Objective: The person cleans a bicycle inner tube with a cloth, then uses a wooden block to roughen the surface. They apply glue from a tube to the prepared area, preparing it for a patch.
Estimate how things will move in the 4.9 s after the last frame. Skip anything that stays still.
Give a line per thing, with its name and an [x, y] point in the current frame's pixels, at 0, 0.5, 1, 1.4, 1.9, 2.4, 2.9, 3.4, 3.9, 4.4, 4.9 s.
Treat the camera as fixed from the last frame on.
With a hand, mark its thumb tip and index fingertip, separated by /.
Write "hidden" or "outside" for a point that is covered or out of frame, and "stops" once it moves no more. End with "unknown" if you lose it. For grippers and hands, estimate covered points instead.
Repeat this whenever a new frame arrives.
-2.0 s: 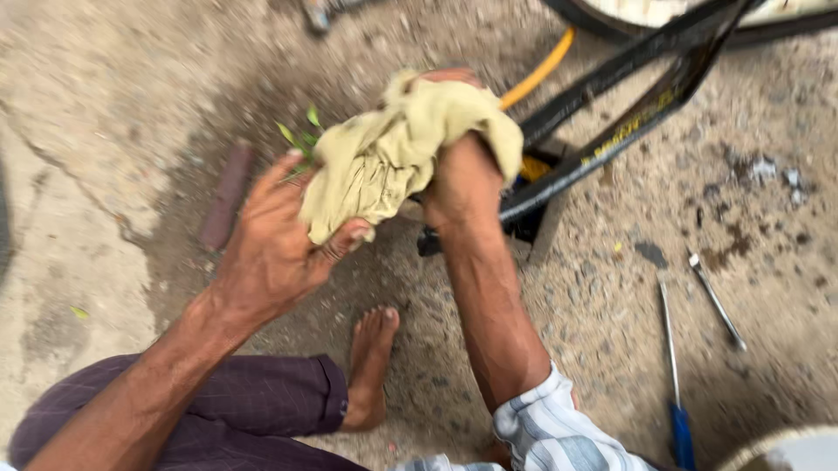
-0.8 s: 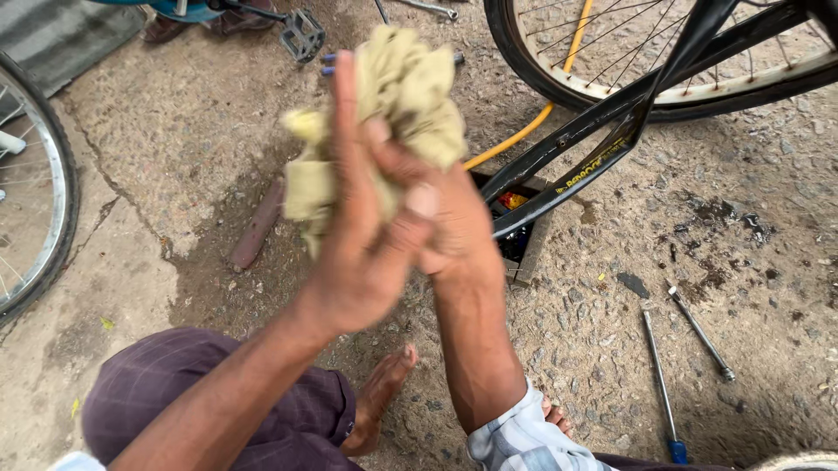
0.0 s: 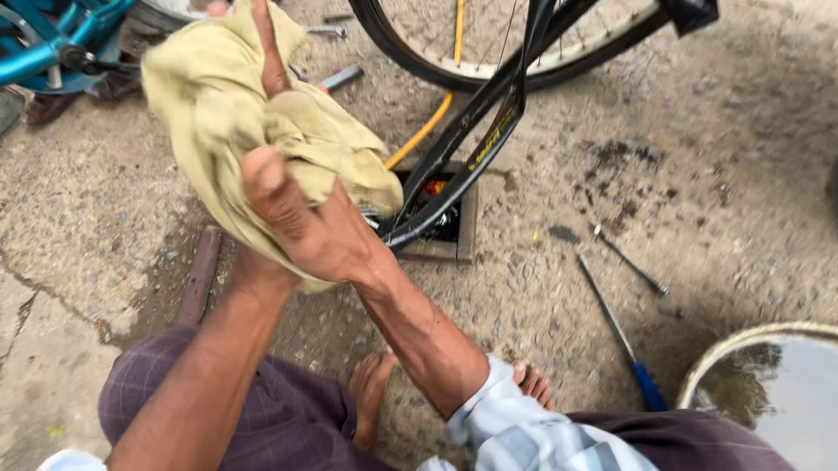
yellowish cloth rag: [262, 124] [390, 134] [550, 159] [655, 169] [564, 128] [476, 118] [475, 144] [505, 153] [475, 157] [590, 165] [493, 135]
black bicycle inner tube: [487, 144] [487, 144] [487, 144] [474, 122] [500, 92] [537, 63] [537, 72] [506, 94] [530, 81] [516, 88] [555, 24]
left hand: [364, 58]/outside [414, 79]/[406, 58] [414, 117]/[399, 95] [412, 222]/[423, 170] [430, 166]/[460, 147] [464, 161]/[483, 143] [469, 162]/[487, 144] [476, 170]/[500, 131] [474, 173]/[494, 155] [447, 176]/[475, 140] [448, 188]/[479, 159]
right hand: [248, 198]/[251, 132] [344, 131]/[373, 62] [603, 109]/[627, 98] [702, 150]/[703, 138] [610, 121]/[597, 113] [478, 136]/[486, 128] [472, 160]/[485, 156] [525, 125]/[527, 125] [472, 156]/[475, 157] [594, 181]/[622, 144] [470, 164]/[483, 145]

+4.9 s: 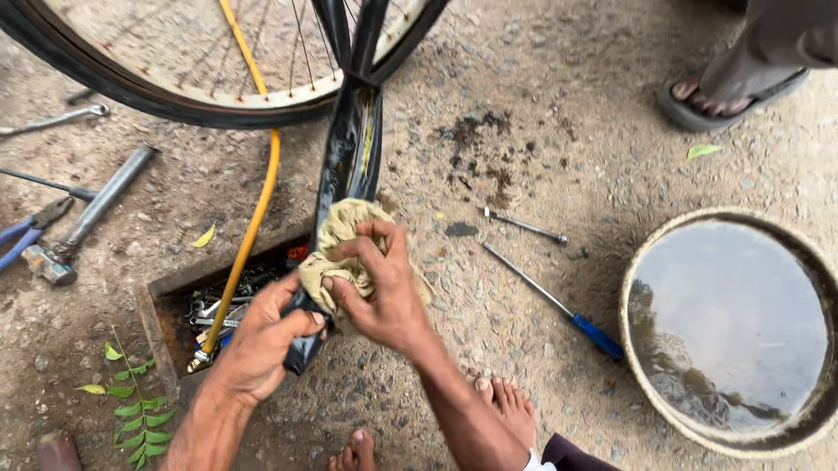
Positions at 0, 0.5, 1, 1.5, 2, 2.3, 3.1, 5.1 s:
yellowish cloth rag: [343, 249] [422, 242] [441, 256] [442, 232] [454, 225] [436, 226] [348, 267] [356, 373]
black bicycle inner tube: [351, 164] [351, 199] [345, 202] [344, 207] [344, 214] [335, 220] [336, 211] [284, 275]
left hand: [323, 322]/[341, 273] [312, 325]/[334, 260] [308, 325]/[324, 259] [307, 325]/[327, 258] [305, 321]/[321, 256] [303, 319]/[319, 256] [309, 308]/[326, 252] [289, 335]/[281, 301]
right hand: [334, 286]/[339, 263] [453, 206]/[458, 201] [468, 200]/[445, 221] [451, 199]/[446, 186] [455, 212]/[465, 177] [428, 213]/[443, 180] [328, 260]/[329, 241] [223, 191]/[238, 197]

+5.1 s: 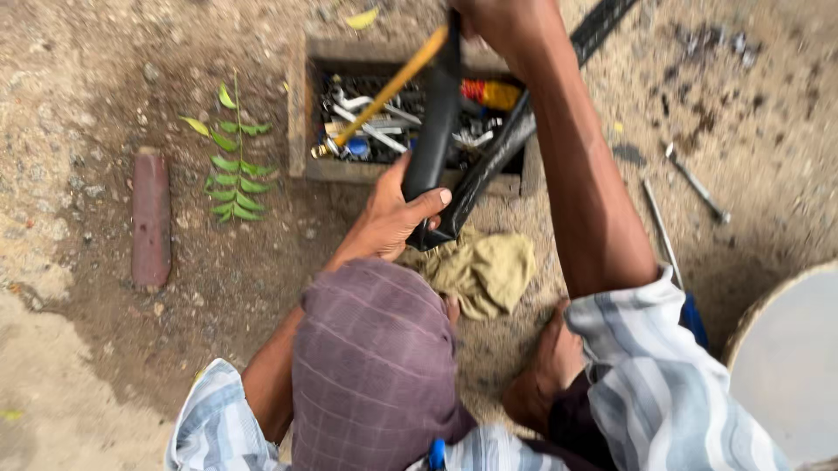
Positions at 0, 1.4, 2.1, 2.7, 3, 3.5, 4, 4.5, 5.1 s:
yellowish cloth rag: [482, 271] [482, 271] [482, 271] [482, 271] [482, 271] [482, 271] [482, 271] [482, 271] [526, 222]
black bicycle inner tube: [439, 124] [471, 81] [435, 107] stops
reddish-brown wooden sanding block: [151, 218] [151, 218] [151, 218] [137, 221] [109, 193] [488, 169] [546, 168] [623, 167] [595, 175]
left hand: [452, 196]/[439, 153] [433, 148]/[397, 71] [189, 196]/[140, 179] [160, 232]/[117, 231] [153, 205]/[104, 204] [500, 197]/[487, 123] [518, 147]/[536, 125] [505, 202]/[510, 162] [509, 204]/[512, 189]
right hand: outside [612, 154]/[615, 150] [633, 158]/[633, 144] [633, 162]/[636, 161] unknown

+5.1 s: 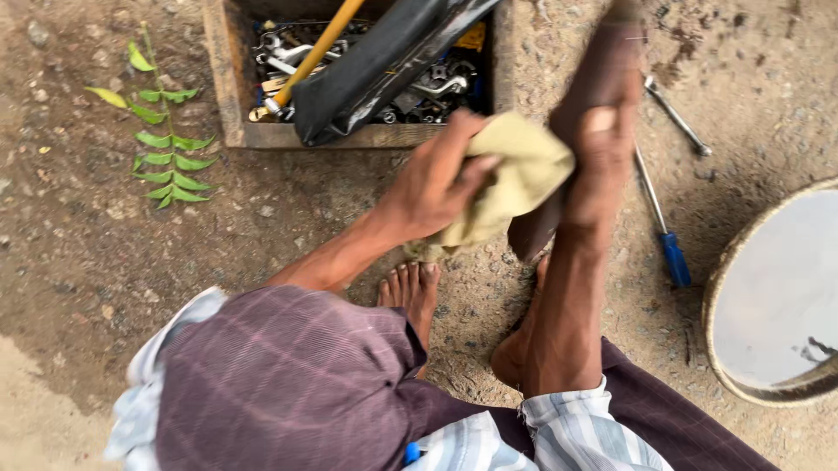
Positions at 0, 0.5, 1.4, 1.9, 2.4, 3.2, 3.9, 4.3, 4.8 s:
yellowish cloth rag: [504, 181] [470, 264] stops
black bicycle inner tube: [386, 59] [386, 59] [540, 38] [538, 53] [535, 63] [532, 66] [522, 68] [528, 68] [570, 54]
reddish-brown wooden sanding block: [583, 124] [684, 148] [685, 180] [611, 159] [563, 150] [550, 159] [591, 158] [545, 149] [594, 82]
tiny thin stick: hidden hidden [539, 108] [550, 115] [538, 125] [531, 130] hidden hidden hidden
left hand: [485, 162]/[488, 144] [449, 244]/[448, 226] [488, 134]/[494, 102] [511, 156]/[510, 105] [505, 163]/[509, 118] [487, 156]/[493, 114] [496, 166]/[494, 113] [506, 164]/[502, 101] [508, 187]/[533, 137]
right hand: [605, 121]/[616, 70] [740, 141]/[773, 111] [764, 160]/[711, 134] [659, 138]/[684, 103] [548, 136]/[555, 129] [557, 134]/[557, 136] [621, 134]/[663, 101] [609, 122]/[631, 94] outside

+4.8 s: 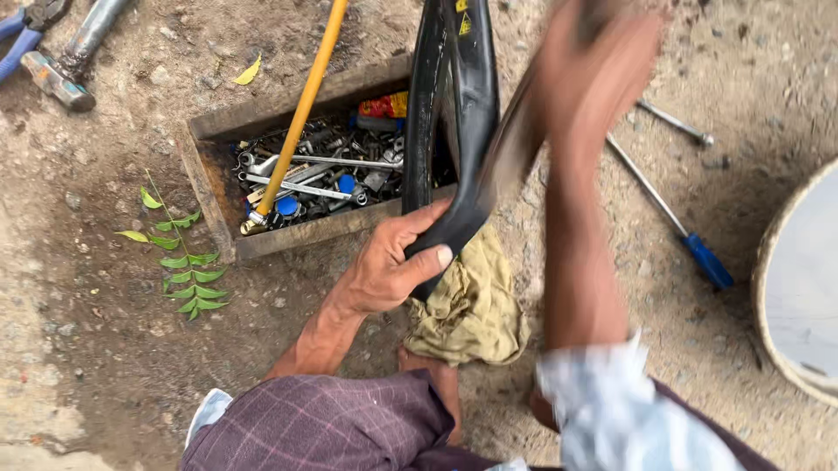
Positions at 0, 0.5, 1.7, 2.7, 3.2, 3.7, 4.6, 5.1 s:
black bicycle inner tube: [471, 118] [435, 121] [450, 115] [444, 127] [448, 117] [450, 120] [444, 119] [436, 116]
reddish-brown wooden sanding block: [530, 118] [526, 85] [489, 151] [576, 104] [576, 126] [555, 202] [576, 131] [588, 88]
left hand: [448, 251]/[467, 196] [432, 234]/[440, 174] [440, 245]/[454, 192] [427, 227]/[431, 179] [421, 237]/[422, 173] [420, 235]/[425, 163] [418, 230]/[421, 164] [423, 222]/[420, 154]
right hand: [571, 30]/[637, 8] [591, 10]/outside [528, 57]/[563, 11] [588, 18]/outside [571, 63]/[590, 45] [543, 132]/[565, 123] unknown

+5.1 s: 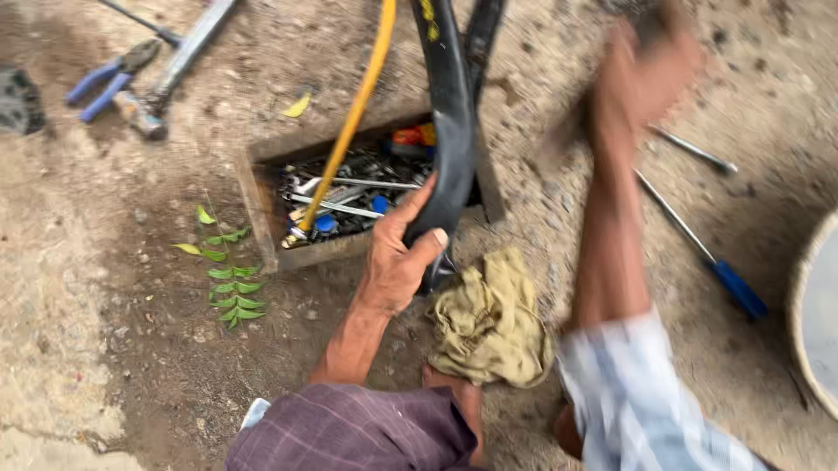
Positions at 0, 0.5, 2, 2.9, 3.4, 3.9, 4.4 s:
reddish-brown wooden sanding block: [596, 102] [591, 108] [548, 229] [580, 105] [606, 122] [605, 113] hidden
left hand: [441, 228]/[439, 166] [441, 227]/[435, 175] [432, 220]/[440, 200] [436, 211]/[441, 191] [445, 218]/[445, 185] [440, 223]/[437, 171] [436, 235]/[437, 173]
right hand: [606, 16]/outside [606, 17]/outside [560, 138]/[576, 132] [616, 15]/outside [617, 46]/[624, 51] [624, 38]/[661, 7] unknown

